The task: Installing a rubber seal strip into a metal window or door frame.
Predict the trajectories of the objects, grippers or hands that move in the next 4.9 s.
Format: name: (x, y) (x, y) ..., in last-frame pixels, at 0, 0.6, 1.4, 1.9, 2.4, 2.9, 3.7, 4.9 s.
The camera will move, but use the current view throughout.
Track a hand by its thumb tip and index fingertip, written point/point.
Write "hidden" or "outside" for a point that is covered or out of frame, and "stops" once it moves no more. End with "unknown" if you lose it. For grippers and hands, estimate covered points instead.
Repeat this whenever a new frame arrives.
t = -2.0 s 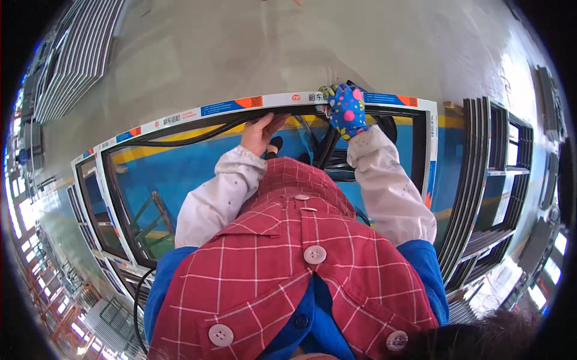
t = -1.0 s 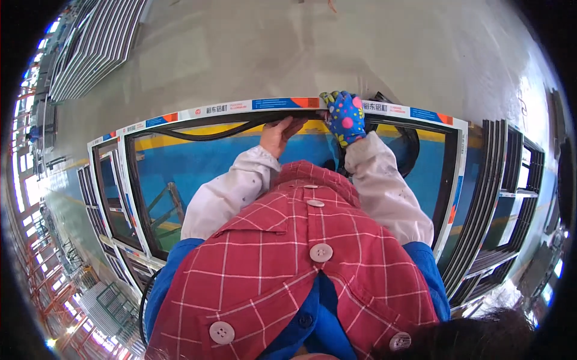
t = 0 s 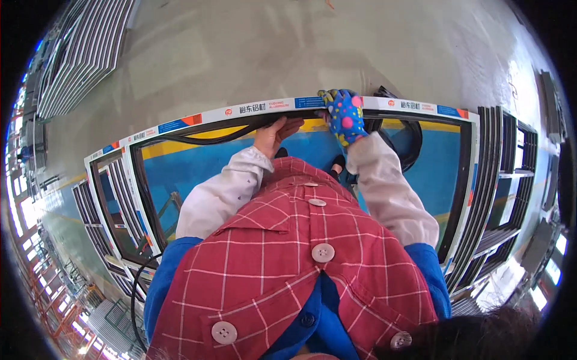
black rubber seal strip: (261, 123) (246, 127) (234, 123) (224, 130) (203, 131) (202, 130) (207, 130) (190, 131)
left hand: (284, 117)/(291, 113) (258, 127)/(268, 122) (250, 119)/(257, 115) (236, 128)/(244, 124) (214, 129)/(220, 122) (218, 126)/(223, 117) (220, 125)/(223, 119) (197, 128)/(205, 124)
right hand: (324, 112)/(323, 93) (300, 112)/(300, 92) (272, 112)/(271, 95) (259, 113)/(254, 98) (243, 119)/(239, 101) (249, 118)/(243, 98) (254, 113)/(246, 96) (219, 116)/(215, 102)

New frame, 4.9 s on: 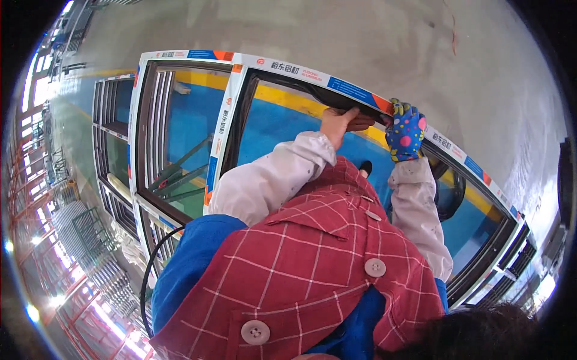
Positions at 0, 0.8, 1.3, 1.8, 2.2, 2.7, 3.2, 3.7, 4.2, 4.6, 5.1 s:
black rubber seal strip: (338, 103) (323, 95) (323, 98) (329, 98) (328, 95) (332, 93) (250, 147) stops
left hand: (356, 110)/(363, 110) (331, 101)/(339, 105) (331, 96)/(340, 100) (337, 108)/(343, 101) (337, 113)/(342, 100) (323, 88)/(338, 71) (326, 90)/(338, 71) (324, 84)/(334, 67) (288, 137)/(272, 129) (242, 142)/(239, 135) (238, 137)/(241, 131)
right hand: (387, 115)/(394, 100) (364, 106)/(371, 90) (356, 104)/(364, 87) (347, 99)/(353, 81) (340, 95)/(347, 81) (334, 96)/(344, 79) (339, 100)/(344, 83) (342, 100)/(346, 84) (319, 76)/(317, 61) (244, 121)/(218, 116) (237, 129)/(221, 126)

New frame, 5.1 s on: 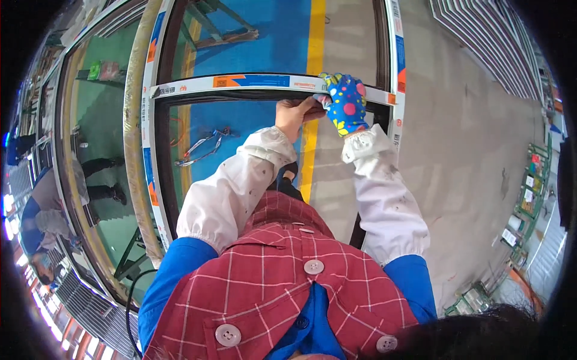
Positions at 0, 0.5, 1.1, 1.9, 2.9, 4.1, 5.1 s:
black rubber seal strip: (281, 96) (259, 91) (260, 93) (245, 88) stops
left hand: (312, 98)/(317, 98) (276, 93)/(284, 90) (287, 105)/(288, 98) (233, 141)/(238, 123) (247, 79)/(254, 56) (221, 159)/(223, 132) (267, 305)/(264, 305)
right hand: (322, 95)/(324, 78) (301, 90)/(304, 73) (273, 88)/(275, 68) (270, 93)/(263, 61) (266, 81)/(263, 68) (266, 83)/(264, 51) (184, 274)/(184, 271)

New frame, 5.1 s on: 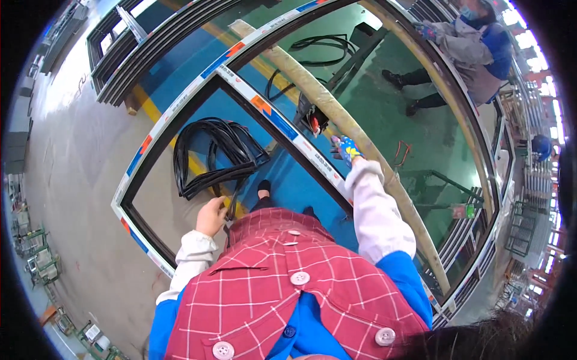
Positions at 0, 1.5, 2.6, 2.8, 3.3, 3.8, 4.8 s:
red-handled seal roller tool: (315, 124) (247, 117) (246, 117) (249, 112) (151, 207) (181, 186) (256, 121)
left hand: (224, 209)/(222, 200) (219, 102)/(228, 105) (222, 100)/(229, 104) (223, 99)/(230, 101) (128, 208)/(137, 205) (145, 194)/(155, 193) (226, 108)/(232, 114)
right hand: (330, 140)/(330, 138) (254, 119)/(266, 96) (253, 114)/(261, 106) (252, 116)/(262, 111) (259, 109)/(271, 107) (266, 105)/(276, 101) (262, 111)/(264, 113)

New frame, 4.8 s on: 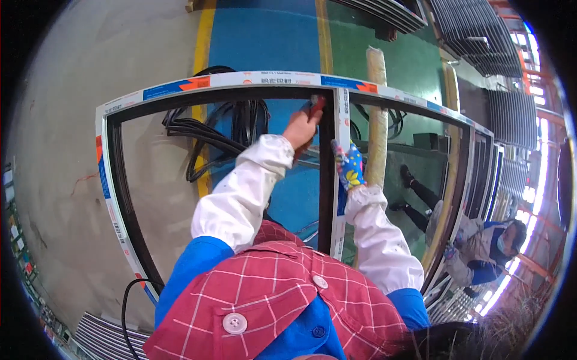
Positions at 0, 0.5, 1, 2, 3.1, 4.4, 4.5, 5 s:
red-handled seal roller tool: (307, 127) (309, 210) (307, 234) (305, 227) (308, 257) (301, 172) (312, 191) (353, 291)
left hand: (318, 112)/(316, 121) (319, 200)/(313, 201) (318, 240)/(312, 237) (321, 208)/(321, 206) (320, 255)/(315, 254) (328, 163)/(318, 169) (336, 184)/(326, 186) (353, 295)/(353, 294)
right hand: (339, 143)/(336, 143) (347, 160)/(339, 156) (351, 163)/(344, 159) (362, 169)/(354, 181) (344, 254)/(337, 253) (330, 252)/(338, 242) (331, 256)/(339, 245) (337, 278)/(340, 267)

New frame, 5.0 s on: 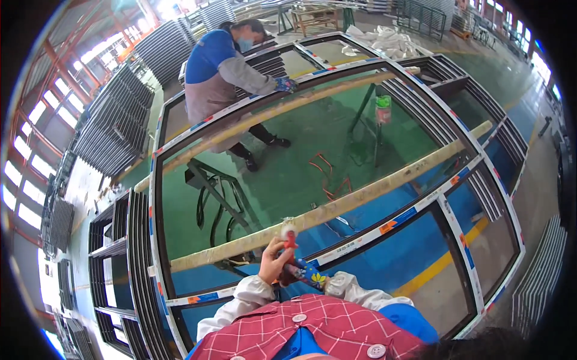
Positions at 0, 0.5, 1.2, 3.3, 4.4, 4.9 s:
red-handled seal roller tool: (287, 255) (352, 273) (335, 283) (328, 269) (403, 221) (317, 281)
left hand: (292, 251)/(295, 247) (301, 280)/(311, 255) (287, 281)/(295, 262) (309, 254)/(315, 243) (315, 248)/(316, 238) (320, 243)/(320, 230)
right hand: (286, 269)/(279, 265) (350, 271)/(338, 267) (341, 278)/(336, 273) (333, 262)/(336, 262) (409, 207)/(403, 210) (327, 266)/(322, 266)

